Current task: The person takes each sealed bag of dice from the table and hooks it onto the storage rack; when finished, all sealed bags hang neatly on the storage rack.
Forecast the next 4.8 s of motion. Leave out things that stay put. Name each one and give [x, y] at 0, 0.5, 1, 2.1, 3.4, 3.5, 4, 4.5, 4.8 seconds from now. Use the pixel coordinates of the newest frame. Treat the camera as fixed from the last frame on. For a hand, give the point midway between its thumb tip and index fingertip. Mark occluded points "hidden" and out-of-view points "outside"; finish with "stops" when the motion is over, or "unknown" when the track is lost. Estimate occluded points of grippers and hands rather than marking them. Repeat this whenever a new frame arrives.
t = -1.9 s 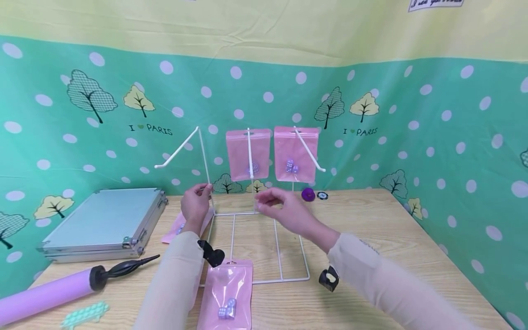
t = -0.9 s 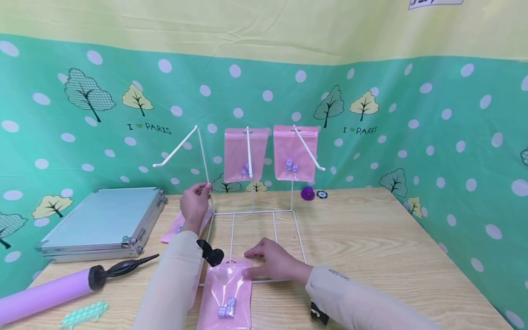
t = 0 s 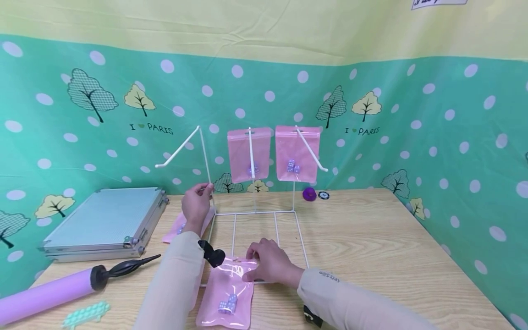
pink sealed bag of dice: [229, 293] [229, 292] [234, 283] [245, 270] [266, 236] [264, 235] [254, 225] [249, 217] [253, 212]
right hand: [242, 274] [243, 273] [247, 259] [255, 246] [276, 215] [276, 214] [272, 201] [268, 187] [269, 184]

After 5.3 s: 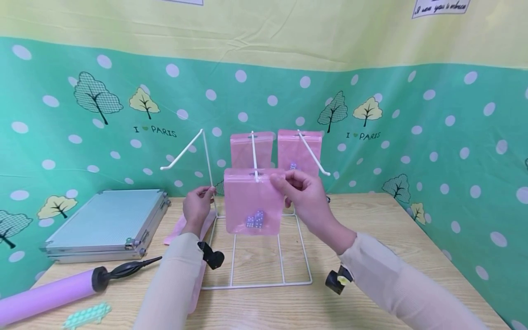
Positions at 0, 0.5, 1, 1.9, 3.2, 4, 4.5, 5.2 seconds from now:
pink sealed bag of dice: [254, 202] [254, 192] [253, 183] [254, 167] [251, 161] stops
right hand: [270, 182] [269, 172] [266, 162] [264, 150] [265, 150] [263, 151] [264, 164] [284, 201]

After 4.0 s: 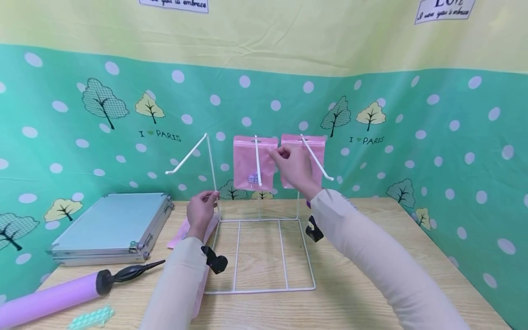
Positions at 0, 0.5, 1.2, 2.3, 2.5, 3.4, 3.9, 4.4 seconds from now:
right hand: [267, 155] [267, 168] [287, 205] [298, 205] [295, 205] stops

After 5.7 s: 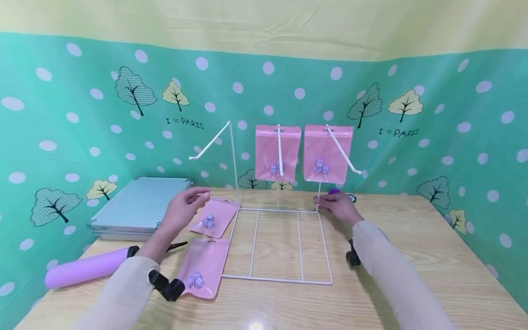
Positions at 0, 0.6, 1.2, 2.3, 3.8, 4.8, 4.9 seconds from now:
pink sealed bag of dice: [203, 267] [203, 267] [202, 268] [201, 268] [205, 267] [213, 262] [214, 262]
left hand: [204, 193] [186, 236] [197, 250] [207, 248] [210, 241] [210, 234] [209, 234]

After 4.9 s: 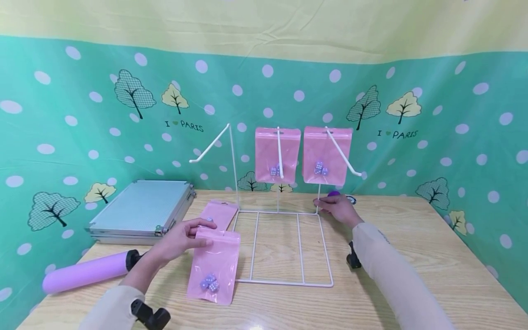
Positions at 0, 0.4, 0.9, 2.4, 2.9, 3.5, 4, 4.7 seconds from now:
pink sealed bag of dice: [215, 265] [213, 262] [217, 242] [197, 195] [207, 187] [208, 187] [213, 178] [223, 164]
left hand: [208, 237] [206, 238] [205, 223] [176, 166] [187, 172] [190, 168] [198, 160] [209, 146]

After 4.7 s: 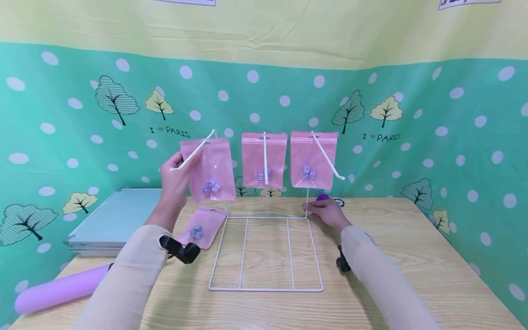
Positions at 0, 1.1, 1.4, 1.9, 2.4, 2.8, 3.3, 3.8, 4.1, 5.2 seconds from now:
pink sealed bag of dice: [210, 170] [217, 159] stops
left hand: [194, 151] [203, 142] [202, 143] [190, 154] [184, 179] [185, 205] [192, 218] [193, 219] [190, 218] [187, 209]

